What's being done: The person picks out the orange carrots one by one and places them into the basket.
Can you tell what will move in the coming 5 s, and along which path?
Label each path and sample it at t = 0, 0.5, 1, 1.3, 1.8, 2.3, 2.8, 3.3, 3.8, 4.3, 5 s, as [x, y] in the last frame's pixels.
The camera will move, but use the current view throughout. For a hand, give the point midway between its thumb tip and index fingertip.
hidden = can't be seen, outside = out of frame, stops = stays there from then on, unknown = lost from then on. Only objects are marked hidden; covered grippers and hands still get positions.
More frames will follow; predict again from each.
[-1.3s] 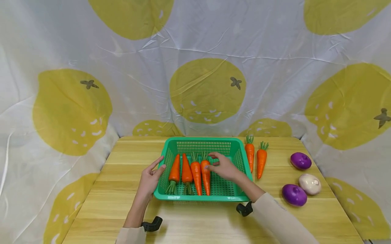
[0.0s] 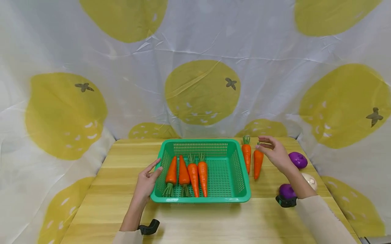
orange carrot: [258, 162] [258, 162] [258, 163] [258, 163] [259, 165] [260, 166] [259, 164] [253, 158] [239, 158] [227, 161] [216, 169]
right hand: [253, 142] [257, 146] [253, 149] [253, 152] [253, 155] [254, 157] [253, 152] [248, 146] [235, 145] [223, 148] [210, 157]

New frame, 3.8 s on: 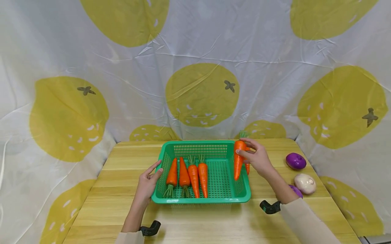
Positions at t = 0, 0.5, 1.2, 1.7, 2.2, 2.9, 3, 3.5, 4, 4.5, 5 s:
orange carrot: [239, 158] [227, 162] [217, 170] [214, 174] [213, 177] stops
right hand: [235, 146] [222, 149] [210, 158] [207, 163] [206, 166] [206, 166] [207, 165] [211, 157] [222, 150] [238, 143] [242, 142]

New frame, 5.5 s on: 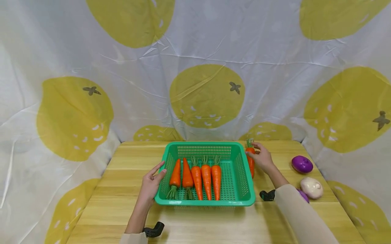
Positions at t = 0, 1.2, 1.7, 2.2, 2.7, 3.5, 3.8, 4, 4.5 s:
orange carrot: [250, 160] [253, 165] [259, 160] [256, 157] [243, 160] [226, 169] [223, 173] [223, 175] [225, 178]
right hand: [245, 148] [249, 155] [256, 149] [254, 145] [239, 147] [221, 156] [218, 161] [219, 163] [220, 166]

